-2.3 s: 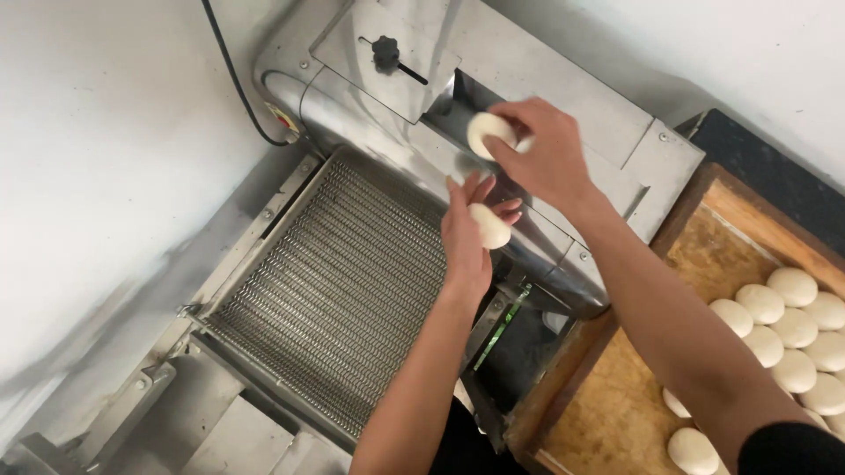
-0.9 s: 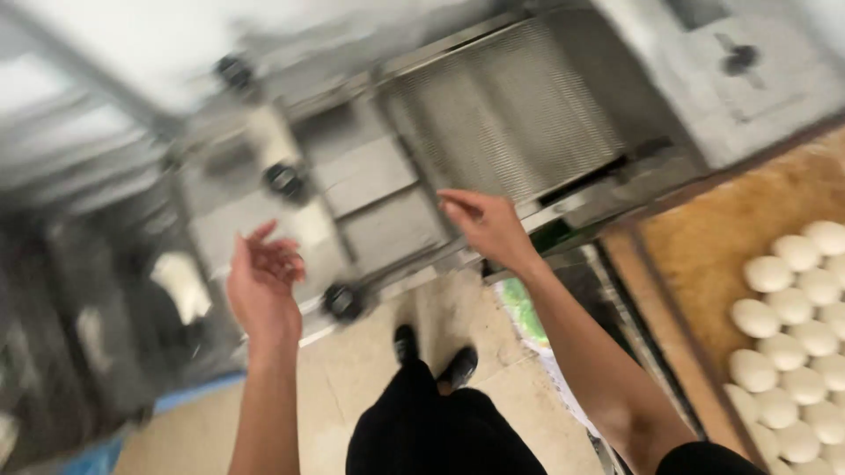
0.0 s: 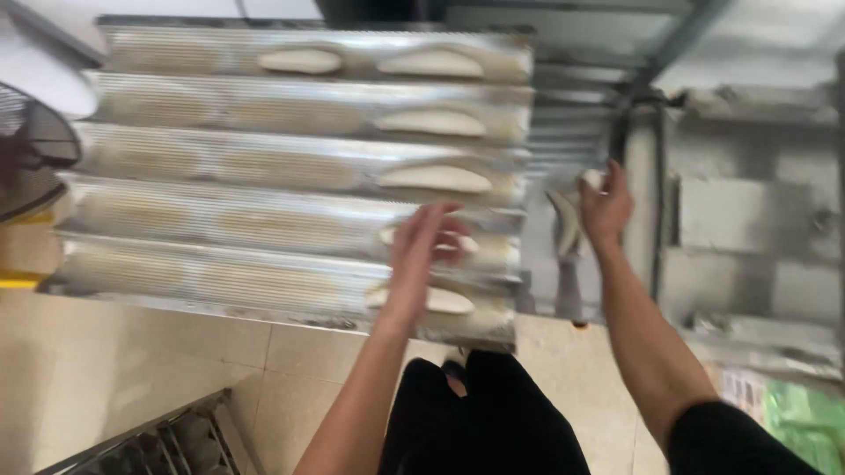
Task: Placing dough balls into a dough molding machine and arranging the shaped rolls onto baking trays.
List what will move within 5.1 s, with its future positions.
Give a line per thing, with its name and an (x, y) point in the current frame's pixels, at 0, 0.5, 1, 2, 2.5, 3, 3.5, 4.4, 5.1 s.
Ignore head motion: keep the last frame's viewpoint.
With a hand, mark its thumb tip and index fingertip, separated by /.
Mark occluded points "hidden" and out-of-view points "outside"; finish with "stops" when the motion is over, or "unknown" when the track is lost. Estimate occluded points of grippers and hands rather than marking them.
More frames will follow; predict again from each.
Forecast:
elongated dough roll: (594, 181) (312, 104) (165, 83) (114, 75) stops
elongated dough roll: hidden hidden hidden (554, 202) (370, 148) (251, 134) (252, 121) stops
elongated dough roll: hidden hidden hidden hidden hidden hidden (550, 194) (243, 179) (256, 166)
left hand: (437, 208)/(460, 205) (233, 87)/(256, 86) (80, 64)/(80, 69) (410, 149)/(418, 147) (311, 121)/(339, 117) (216, 115)/(198, 134) (356, 135)/(357, 134) (210, 161)/(225, 167) (238, 162)/(232, 163)
right hand: (582, 182)/(607, 164) (258, 103)/(249, 78) (137, 82)/(130, 62) (550, 211)/(567, 202) (354, 167)/(357, 132) (348, 122)/(347, 103) (553, 205)/(562, 192) (253, 191)/(249, 169) (553, 205)/(574, 207)

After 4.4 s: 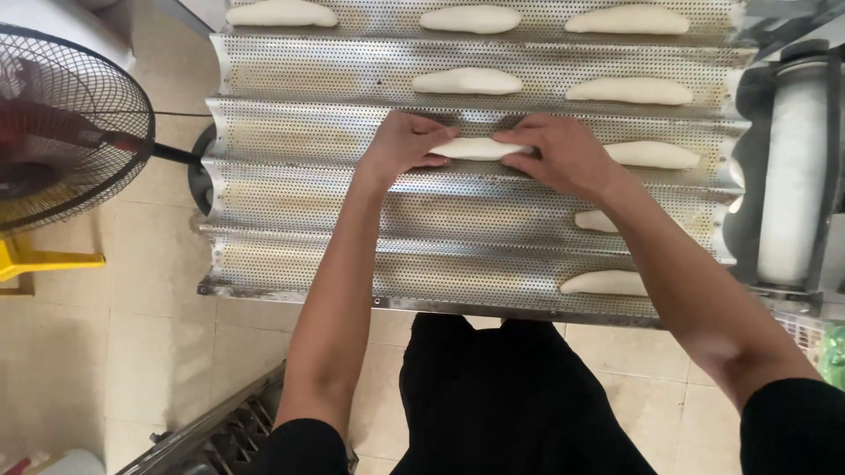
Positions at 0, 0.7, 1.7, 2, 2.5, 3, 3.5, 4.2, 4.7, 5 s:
elongated dough roll: (479, 149) (501, 137) stops
elongated dough roll: hidden (757, 167) (545, 195) (489, 188) (522, 240) stops
elongated dough roll: hidden hidden hidden hidden (723, 186) outside (561, 230) (516, 304) stops
elongated dough roll: hidden hidden hidden hidden (754, 186) (754, 186) (754, 186) (754, 186) (761, 174) (783, 131)
left hand: (454, 128)/(454, 134) (516, 130)/(495, 131) (512, 162)/(502, 154) (448, 173)/(430, 172) (452, 177)/(432, 179) (754, 172)/(736, 157) (523, 208)/(522, 208) (508, 217)/(475, 208) (719, 163)/(700, 150) (743, 148)/(707, 105)
right hand: (503, 164)/(495, 138) (741, 180)/(767, 182) (566, 206)/(564, 169) (531, 198)/(525, 168) (738, 188)/(737, 191) outside (575, 237)/(571, 209) (818, 145)/(814, 137) (780, 171)/(762, 169) (796, 151)/(772, 124)

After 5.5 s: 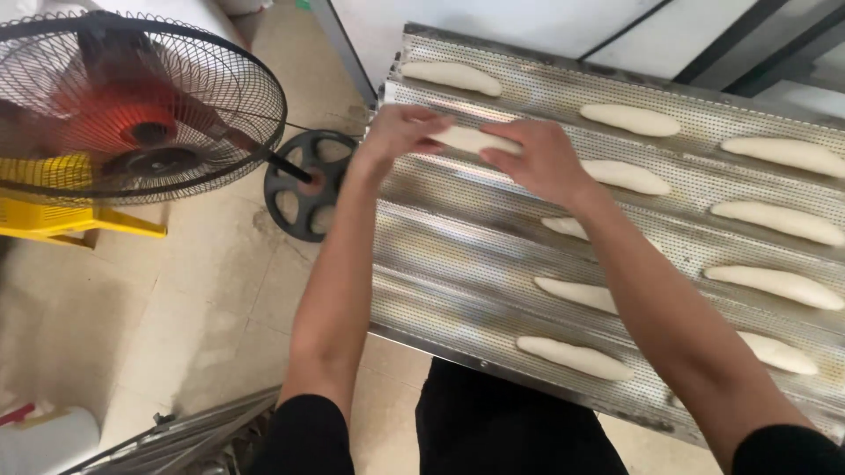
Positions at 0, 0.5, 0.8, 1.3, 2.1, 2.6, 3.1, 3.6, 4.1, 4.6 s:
elongated dough roll: (471, 140) (471, 125) (455, 123) hidden hidden hidden hidden hidden hidden hidden
left hand: (449, 119)/(444, 121) (436, 109)/(428, 111) (607, 133)/(596, 121) outside outside outside outside outside outside outside
right hand: (484, 160)/(485, 135) (592, 158)/(588, 134) outside outside outside outside outside outside outside outside

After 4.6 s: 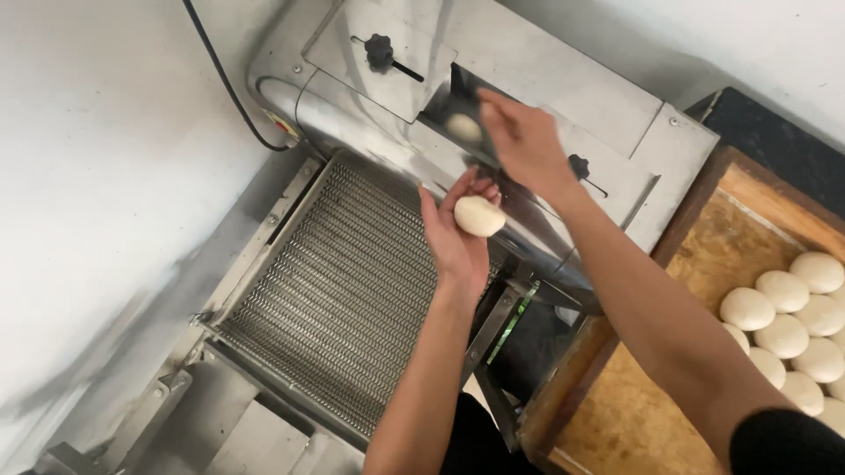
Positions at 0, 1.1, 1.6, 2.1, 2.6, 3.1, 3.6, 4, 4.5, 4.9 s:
round dough ball: (747, 309) (668, 302) (643, 281) (510, 287) (364, 294) (422, 235) (440, 171) hidden hidden hidden
round dough ball: (735, 339) (735, 339) (735, 339) (612, 397) (358, 254) (399, 136) hidden hidden hidden hidden
round dough ball: outside outside outside (723, 245) (352, 152) hidden hidden hidden hidden hidden
left hand: (418, 185)/(474, 165) (678, 303)/(645, 277) (597, 252)/(590, 242) (604, 411)/(592, 374) (350, 236)/(383, 223) (376, 193)/(430, 178) (388, 236)/(402, 205) (275, 408)/(270, 368) outside outside
right hand: (480, 123)/(483, 101) outside (844, 271)/outside (753, 231)/(722, 214) (370, 146)/(366, 110) (422, 144)/(420, 108) (438, 178)/(449, 140) (498, 220)/(488, 194) outside outside

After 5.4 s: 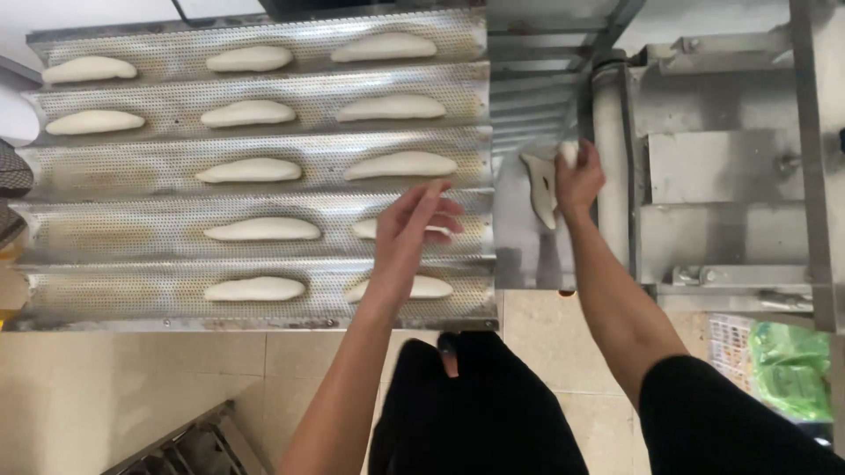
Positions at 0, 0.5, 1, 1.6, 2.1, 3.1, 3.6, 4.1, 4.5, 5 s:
elongated dough roll: (569, 154) (222, 166) (27, 181) (41, 185) stops
elongated dough roll: hidden hidden hidden (506, 196) (529, 182) (91, 214) (67, 237) stops
elongated dough roll: hidden hidden hidden hidden hidden hidden (509, 200) (529, 194) (440, 199) (69, 290)
left hand: (430, 190)/(449, 182) (189, 143)/(235, 144) (24, 170)/(27, 173) (156, 152)/(169, 149) (371, 185)/(382, 176) (47, 209)/(42, 203) (74, 202)/(70, 199) (328, 199)/(328, 184) (357, 208)/(372, 185) (74, 265)/(86, 251)
right hand: (558, 157)/(578, 146) (251, 173)/(256, 144) (73, 188)/(71, 172) (563, 201)/(562, 194) (522, 182)/(536, 174) (100, 224)/(95, 197) (541, 184)/(545, 179) (532, 201)/(543, 193) (479, 201)/(456, 202) (115, 302)/(124, 271)

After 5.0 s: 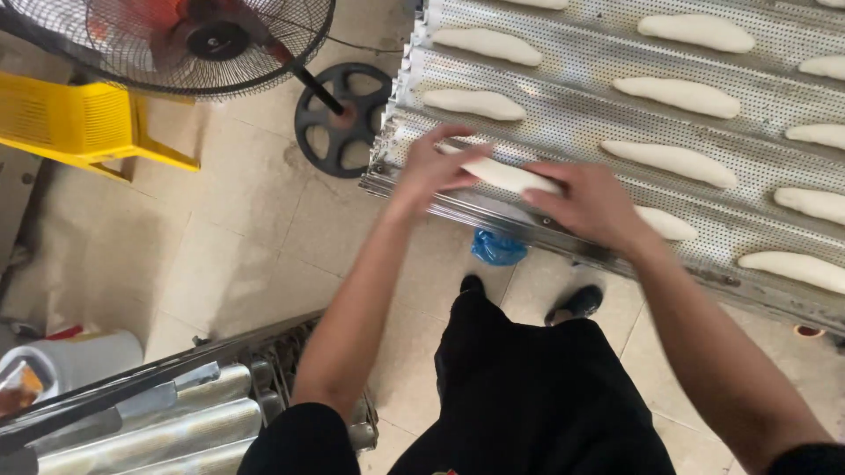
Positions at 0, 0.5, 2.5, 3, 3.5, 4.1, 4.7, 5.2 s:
elongated dough roll: hidden hidden (291, 396) (302, 439) (208, 338) (55, 463) hidden hidden
elongated dough roll: (696, 32) (696, 32) (586, 362) (617, 406) (451, 284) hidden hidden hidden
elongated dough roll: (676, 95) (676, 95) (594, 400) (617, 441) (482, 352) hidden hidden hidden
elongated dough roll: (669, 161) (669, 161) (605, 420) (626, 455) (519, 397) hidden hidden hidden
elongated dough roll: (663, 223) (663, 223) outside outside outside hidden hidden hidden
elongated dough roll: (539, 3) (539, 3) outside outside (246, 422) outside hidden hidden
elongated dough roll: (488, 46) (488, 46) outside outside outside outside hidden hidden
elongated dough roll: (473, 103) (473, 103) outside outside outside outside hidden hidden
elongated dough roll: (502, 173) (444, 157) outside outside outside outside hidden hidden
perforated metal baguette tray: (647, 112) (647, 112) (579, 366) (590, 393) (513, 381) outside outside hidden
left hand: (489, 148)/(477, 137) (414, 134)/(402, 133) outside outside outside outside outside (467, 226)/(451, 222)
right hand: (528, 198)/(526, 169) (560, 152)/(559, 136) unknown

